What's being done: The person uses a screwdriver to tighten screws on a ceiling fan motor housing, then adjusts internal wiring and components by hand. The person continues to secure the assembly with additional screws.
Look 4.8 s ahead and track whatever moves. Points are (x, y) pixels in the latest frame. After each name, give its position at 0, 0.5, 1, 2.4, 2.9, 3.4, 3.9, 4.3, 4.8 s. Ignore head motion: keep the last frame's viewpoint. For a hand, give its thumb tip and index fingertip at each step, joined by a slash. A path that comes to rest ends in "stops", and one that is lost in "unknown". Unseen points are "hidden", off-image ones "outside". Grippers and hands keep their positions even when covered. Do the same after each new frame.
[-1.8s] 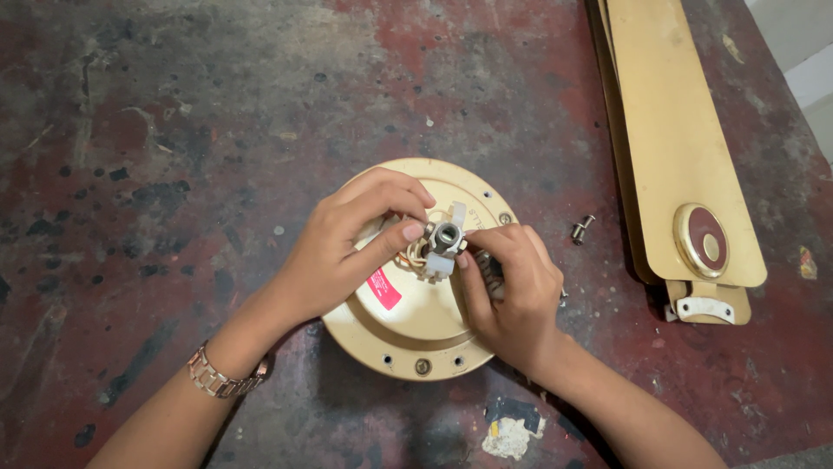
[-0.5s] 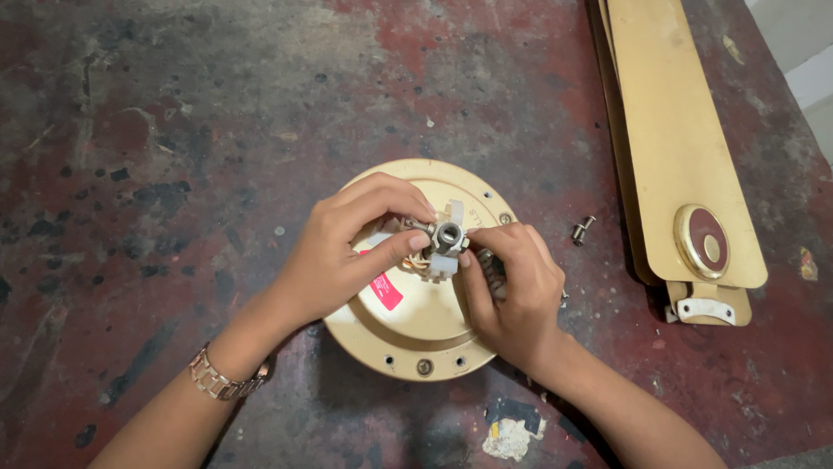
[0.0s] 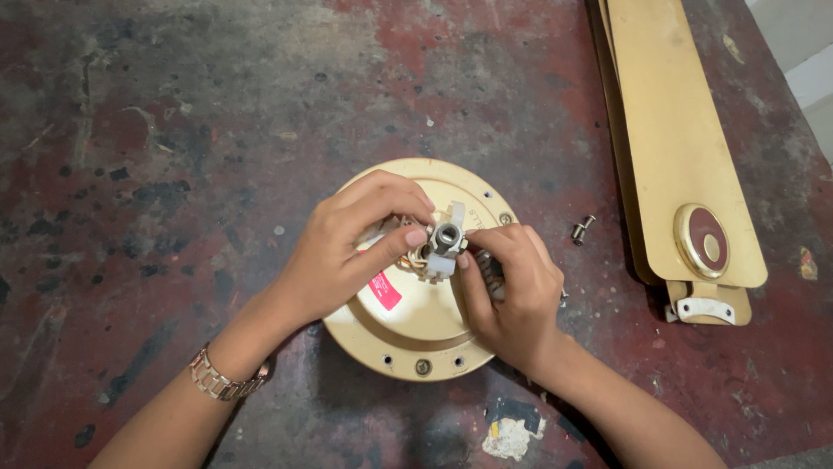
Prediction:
left hand: (421, 236)/(424, 218) (420, 243)/(425, 219) (423, 245)/(425, 221) (415, 232)/(415, 221) (413, 224)/(414, 220) (412, 232)/(414, 222) (410, 222)/(407, 223) (414, 229)/(405, 225) (422, 240)/(425, 220)

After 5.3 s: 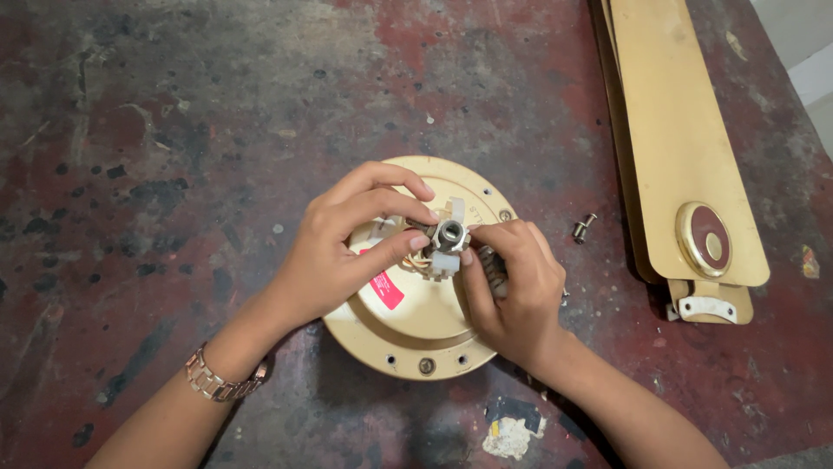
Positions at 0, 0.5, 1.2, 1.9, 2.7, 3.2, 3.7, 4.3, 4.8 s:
black-handled screwdriver: hidden hidden hidden hidden (495, 306) (524, 290) (516, 277) (513, 278) (521, 294)
left hand: (423, 241)/(430, 217) (420, 238)/(426, 218) (295, 139)/(323, 144) (292, 130)/(348, 107) (356, 100)/(393, 90) (389, 111)/(428, 107) (389, 114)/(428, 107) (398, 114)/(432, 108) (426, 126)/(449, 111)
right hand: (464, 246)/(477, 230) (464, 246)/(476, 231) (466, 246)/(478, 230) (464, 263)/(482, 235) (455, 306)/(471, 271) (469, 273)/(489, 249) (473, 267)/(497, 235) (482, 263)/(489, 240) (490, 275)/(490, 252)

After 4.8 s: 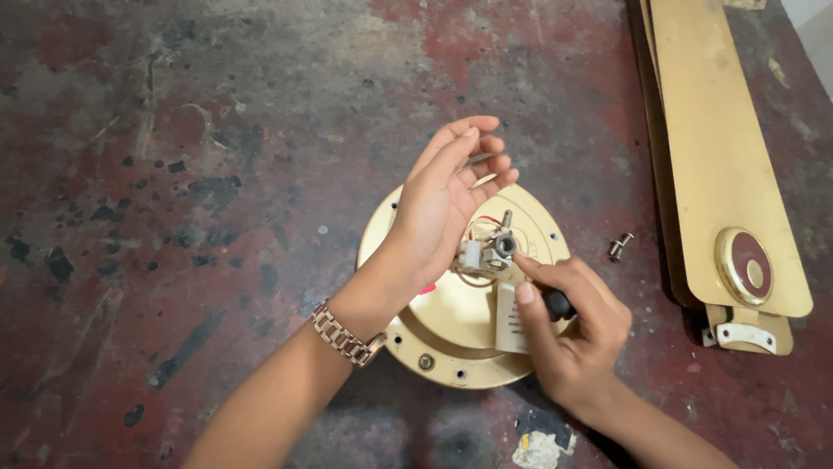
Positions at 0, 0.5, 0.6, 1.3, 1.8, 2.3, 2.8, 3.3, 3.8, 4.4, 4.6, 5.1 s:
black-handled screwdriver: (557, 304) (568, 258) (557, 261) (546, 306) (566, 277) (563, 274) (562, 274) (554, 272) (561, 279) (560, 285) (563, 278) (550, 287)
left hand: (469, 136)/(492, 123) (501, 147)/(518, 142) (503, 149)/(520, 144) (480, 134)/(502, 134) (491, 143)/(509, 130) (525, 221)/(551, 179) (504, 280)/(547, 200) (494, 280)/(511, 224) (487, 282)/(515, 216) (492, 284)/(515, 220) stops
right hand: (527, 284)/(528, 261) (538, 240)/(535, 228) (529, 243)/(527, 231) (519, 280)/(522, 293) (534, 257)/(529, 244) (526, 261)/(531, 246) (516, 258)/(528, 237) (522, 255)/(528, 242) (518, 260)/(532, 246) (518, 265)/(534, 247) (521, 258)/(534, 246) (520, 258)/(531, 244)

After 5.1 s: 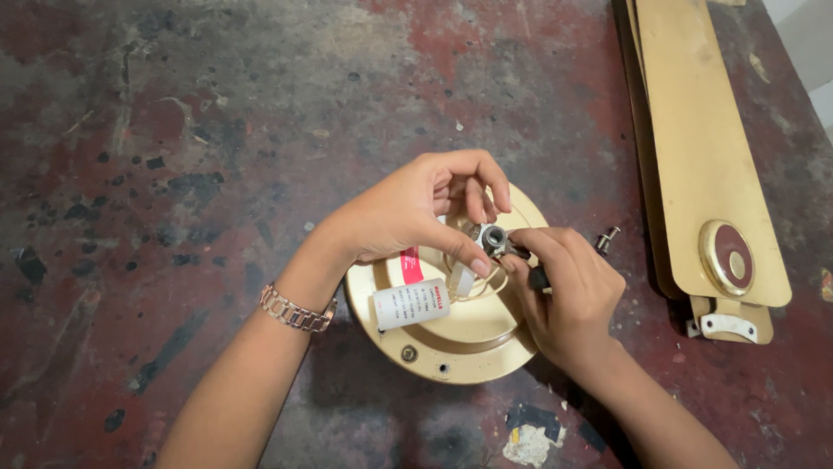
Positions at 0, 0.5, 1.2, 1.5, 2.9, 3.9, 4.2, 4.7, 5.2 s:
black-handled screwdriver: (539, 279) (533, 278) (545, 274) (547, 280) (548, 271) (563, 275) (561, 265) (560, 304) (536, 322)
left hand: (483, 275)/(502, 212) (484, 276)/(501, 212) (483, 276)/(499, 213) (476, 279)/(507, 215) (478, 266)/(505, 205) (479, 265)/(499, 201) (478, 270)/(505, 207) (497, 212)/(508, 188) (499, 212)/(512, 190)
right hand: (508, 251)/(519, 236) (505, 251)/(517, 235) (509, 253)/(513, 248) (505, 256)/(519, 236) (501, 259)/(512, 226) (530, 249)/(526, 233) (535, 244)/(529, 228) (450, 323)/(441, 310) (421, 332)/(416, 292)

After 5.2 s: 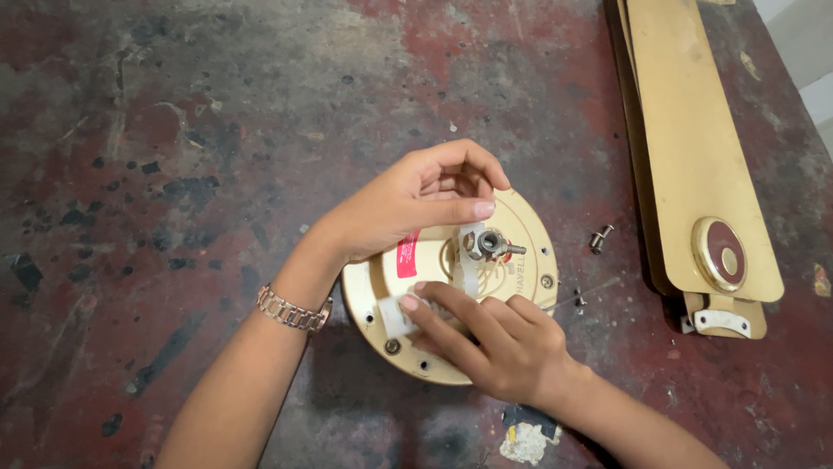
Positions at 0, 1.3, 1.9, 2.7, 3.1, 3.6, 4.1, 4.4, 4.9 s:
black-handled screwdriver: (528, 320) (592, 333) (561, 269) (562, 220) (546, 216) (552, 218) (568, 217) (549, 217) (568, 208)
left hand: (490, 211)/(502, 190) (476, 265)/(509, 192) (472, 277)/(507, 198) (479, 264)/(503, 170) (477, 262)/(515, 174) (446, 174)/(443, 131) (400, 156)/(406, 139) (395, 212)/(417, 157) (377, 193)/(400, 135)
right hand: (415, 333)/(409, 293) (573, 311)/(568, 274) (531, 249)/(530, 234) (538, 207)/(544, 180) (516, 201)/(528, 202) (519, 200)/(524, 178) (519, 204)/(552, 218) (515, 201)/(519, 186) (535, 189)/(539, 192)

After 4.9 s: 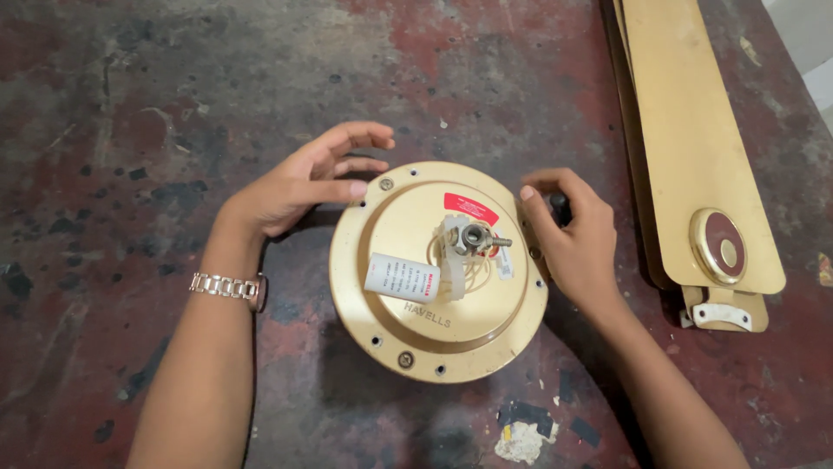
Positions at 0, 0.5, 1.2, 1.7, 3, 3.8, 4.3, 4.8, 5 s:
cream round ceiling fan motor housing: (440, 271) (440, 275) (441, 276) (442, 275) (456, 195) (458, 189) stops
black-handled screwdriver: (558, 208) (553, 222) (536, 220) (543, 223) (623, 190) (588, 213) (580, 219) stops
left hand: (365, 196)/(390, 137) (349, 216)/(369, 129) (322, 301)/(406, 166) (336, 276)/(405, 182) (368, 135)/(387, 119) (543, 235)/(586, 170) (532, 262)/(564, 198) (535, 268)/(576, 203) (531, 263)/(560, 207)
right hand: (524, 189)/(530, 192) (521, 195)/(538, 221) (513, 205)/(512, 206) (516, 202)/(517, 221) (601, 183)/(614, 150) (544, 227)/(558, 199) (546, 244)/(551, 209) (552, 244)/(547, 205) (551, 245)/(546, 203)

